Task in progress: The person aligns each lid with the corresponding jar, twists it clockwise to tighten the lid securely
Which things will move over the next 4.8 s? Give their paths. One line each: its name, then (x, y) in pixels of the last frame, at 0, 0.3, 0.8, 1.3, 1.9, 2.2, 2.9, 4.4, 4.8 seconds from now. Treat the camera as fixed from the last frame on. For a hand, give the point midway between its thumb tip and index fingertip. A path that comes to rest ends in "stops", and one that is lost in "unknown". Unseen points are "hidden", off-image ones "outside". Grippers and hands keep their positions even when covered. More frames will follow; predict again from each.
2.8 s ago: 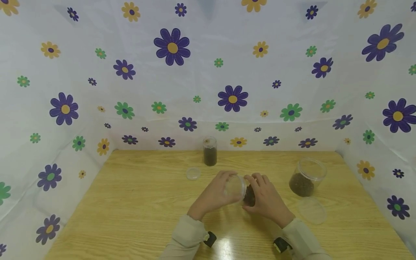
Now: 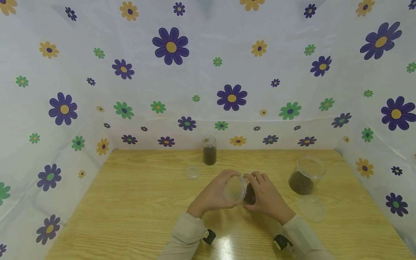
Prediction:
medium clear jar with dark contents: (248, 191) (248, 191) (248, 192) (248, 192) (247, 191) (247, 191) (248, 189) (247, 172) (248, 167)
medium clear plastic lid: (235, 188) (235, 188) (234, 186) (234, 187) (233, 186) (232, 186) (240, 182) (248, 160) (249, 156)
left hand: (231, 185) (232, 184) (230, 182) (232, 184) (230, 183) (230, 182) (226, 179) (231, 163) (232, 160)
right hand: (235, 187) (236, 187) (235, 187) (235, 188) (234, 187) (234, 187) (238, 183) (240, 164) (243, 161)

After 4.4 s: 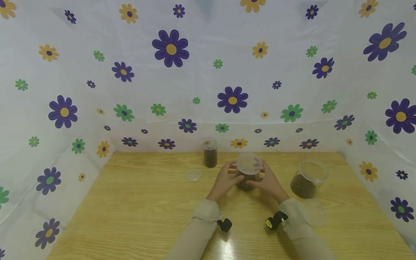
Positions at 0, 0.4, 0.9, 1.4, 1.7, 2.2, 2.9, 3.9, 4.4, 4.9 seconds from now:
medium clear jar with dark contents: (248, 176) (249, 171) (251, 168) stops
medium clear plastic lid: (249, 163) (250, 159) (253, 157) stops
left hand: (232, 166) (233, 162) (236, 159) (237, 160) (234, 162) (225, 167) (205, 180) (185, 180) stops
right hand: (241, 167) (244, 163) (247, 160) (248, 159) (249, 159) (250, 162) (246, 171) (218, 163) (212, 150) (207, 147)

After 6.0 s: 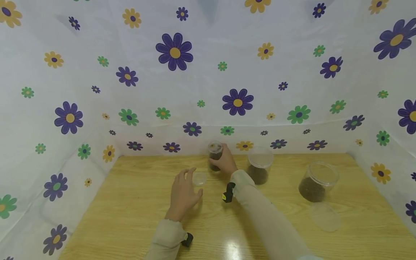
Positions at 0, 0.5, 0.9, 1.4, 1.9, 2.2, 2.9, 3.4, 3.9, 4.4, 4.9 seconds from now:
small narrow clear jar with dark contents: (216, 157) (215, 157) (216, 157) (216, 157) (216, 157) (215, 156) (216, 159) (216, 161) (219, 165) (222, 170) (226, 177)
left hand: (193, 176) (197, 172) (200, 170) (201, 172) (200, 175) (199, 176) (198, 176) (197, 175) (197, 178) (197, 180) (200, 180)
right hand: (207, 150) (207, 151) (208, 151) (208, 151) (208, 151) (208, 152) (208, 154) (208, 157) (210, 161) (213, 167) (216, 172)

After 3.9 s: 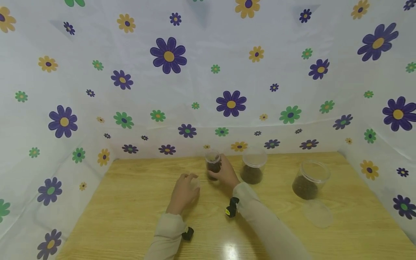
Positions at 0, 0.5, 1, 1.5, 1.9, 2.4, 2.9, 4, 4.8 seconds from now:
small narrow clear jar with dark contents: (214, 165) (217, 170) (221, 177) (224, 183) (229, 190) (234, 193) (236, 195) (236, 199) (234, 199)
small clear plastic lid: (195, 183) (195, 185) (197, 186) (197, 187) (200, 188) (208, 192) (212, 192) (216, 193) (216, 192)
left hand: (192, 179) (192, 181) (196, 181) (197, 181) (200, 184) (207, 187) (210, 187) (214, 188) (214, 187)
right hand: (205, 162) (208, 168) (212, 173) (215, 181) (219, 187) (224, 190) (226, 193) stops

